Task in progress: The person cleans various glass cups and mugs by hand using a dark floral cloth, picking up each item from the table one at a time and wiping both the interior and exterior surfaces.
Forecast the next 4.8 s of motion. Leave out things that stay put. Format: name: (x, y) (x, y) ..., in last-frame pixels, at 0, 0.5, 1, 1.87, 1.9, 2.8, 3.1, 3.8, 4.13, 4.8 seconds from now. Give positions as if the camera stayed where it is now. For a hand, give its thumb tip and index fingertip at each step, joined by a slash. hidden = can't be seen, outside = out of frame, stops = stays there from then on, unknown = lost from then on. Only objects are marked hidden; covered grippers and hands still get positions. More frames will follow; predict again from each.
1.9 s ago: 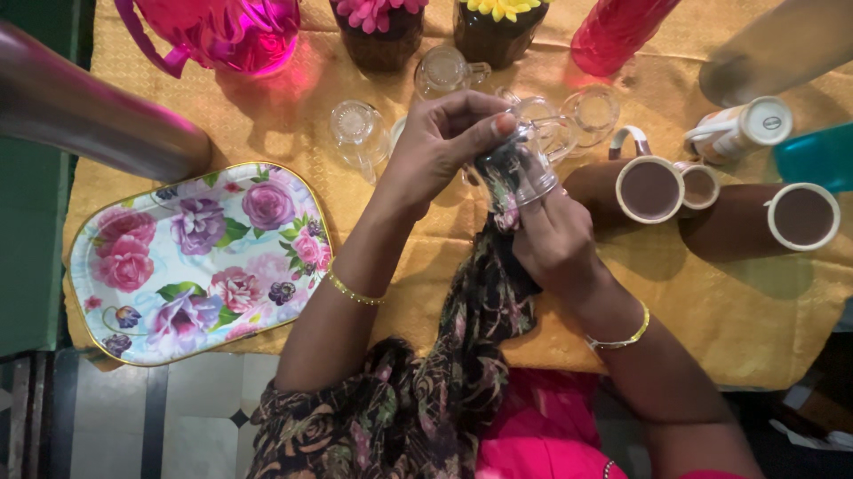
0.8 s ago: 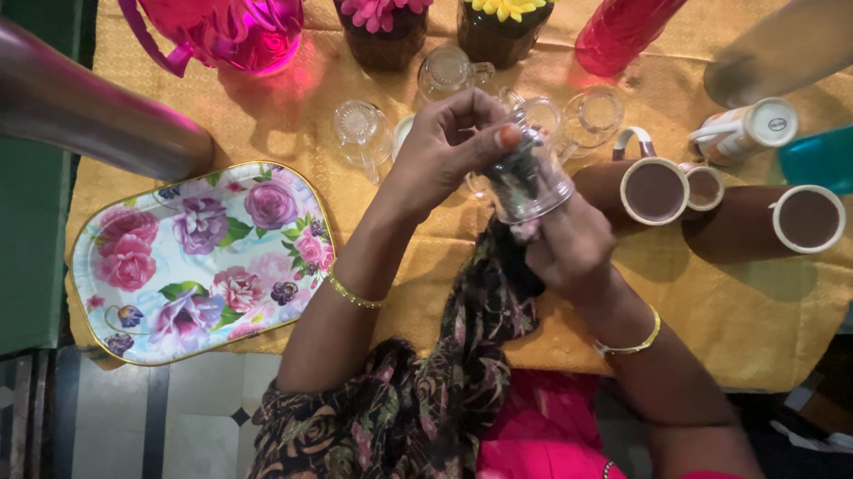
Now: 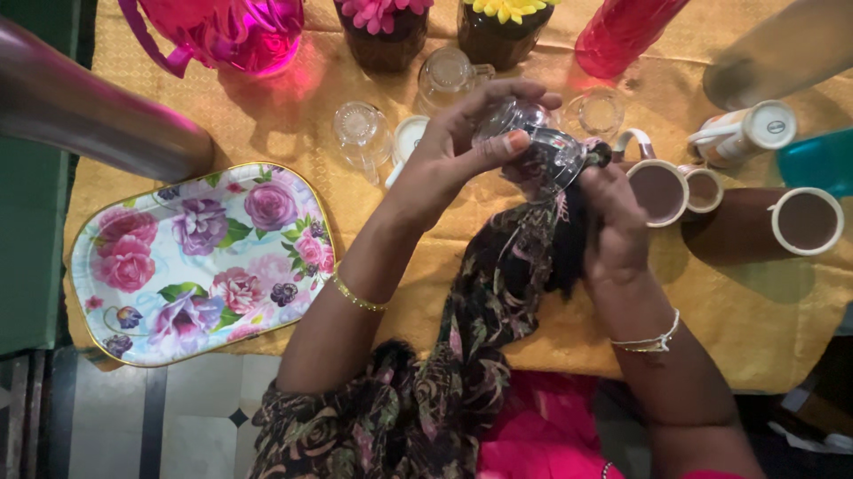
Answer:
clear glass cup with handle: (536, 146) (546, 157) (500, 161) (514, 157) (514, 157) (542, 154) (526, 157) (521, 158) (528, 152) (555, 154)
dark floral cloth: (533, 246) (536, 242) (571, 213) (523, 238) (520, 241) (515, 260) (527, 241) (534, 242) (515, 248) (535, 241)
left hand: (524, 143)/(541, 90) (516, 142)/(520, 114) (516, 123)/(530, 118) (495, 104)/(541, 88) (496, 105)/(541, 88) (550, 167)/(549, 102) (483, 119)/(533, 104) (469, 104)/(529, 101) (513, 124)/(524, 100) (536, 147)/(525, 107)
right hand: (588, 173)/(566, 150) (560, 188)/(560, 167) (570, 185)/(612, 160) (538, 201)/(551, 170) (531, 205)/(545, 175) (538, 197)/(557, 166) (557, 194)/(585, 161) (574, 185)/(588, 158) (535, 217)/(554, 178) (589, 173)/(614, 144)

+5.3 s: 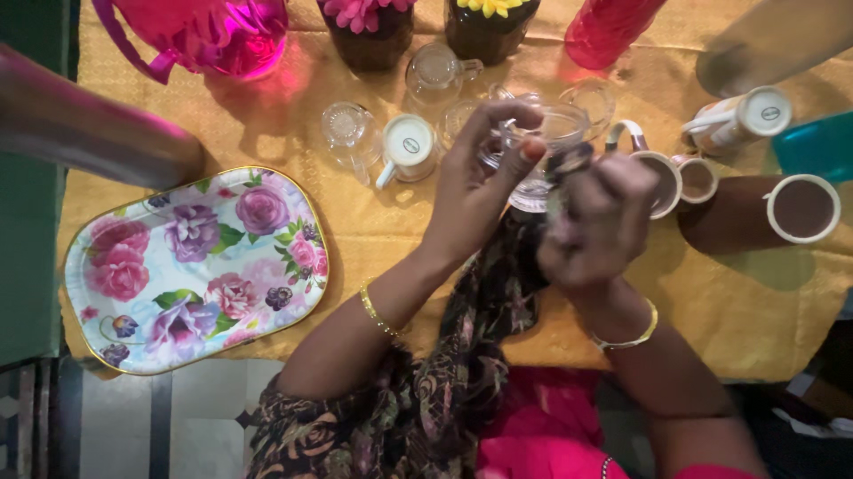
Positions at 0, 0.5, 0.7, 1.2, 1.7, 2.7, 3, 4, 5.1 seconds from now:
clear glass cup with handle: (544, 153) (532, 170) (530, 162) (516, 161) (507, 141) (511, 162) (510, 152) (482, 150) (504, 147)
dark floral cloth: (514, 250) (524, 252) (524, 248) (515, 249) (489, 259) (520, 249) (496, 267) (505, 252) (511, 249)
left hand: (541, 148)/(536, 116) (495, 149)/(522, 126) (488, 140)/(521, 104) (515, 163)/(513, 110) (484, 142)/(493, 110) (477, 148)/(495, 135) (480, 140)/(490, 134) (427, 142)/(458, 126) (449, 132)/(492, 94)
right hand: (559, 200)/(578, 165) (570, 181)/(577, 144) (555, 203)/(591, 146) (540, 204)/(570, 150) (510, 227)/(508, 204) (551, 183)/(562, 146) (513, 223)/(519, 199) (516, 195)/(532, 181) (526, 186)/(552, 183)

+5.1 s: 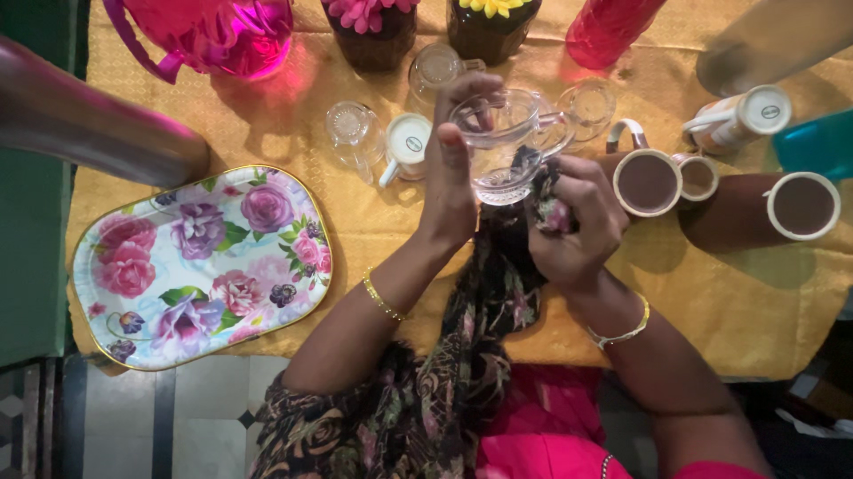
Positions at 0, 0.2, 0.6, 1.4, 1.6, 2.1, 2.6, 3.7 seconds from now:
clear glass cup with handle: (501, 145) (509, 136) (490, 144) (503, 169) (505, 161) (492, 149) (502, 158) (502, 146)
left hand: (445, 130)/(489, 93) (452, 119)/(499, 84) (508, 165)/(476, 92) (498, 199)/(488, 121) (506, 202)/(491, 127) (502, 193)/(471, 106) (509, 201)/(489, 115) (506, 194)/(474, 107)
right hand: (524, 184)/(549, 180) (533, 192)/(555, 181) (529, 209)/(540, 186) (534, 178)/(534, 158) (543, 183)/(550, 165) (534, 209)/(541, 194) (535, 205)/(540, 185) (485, 224)/(486, 200)

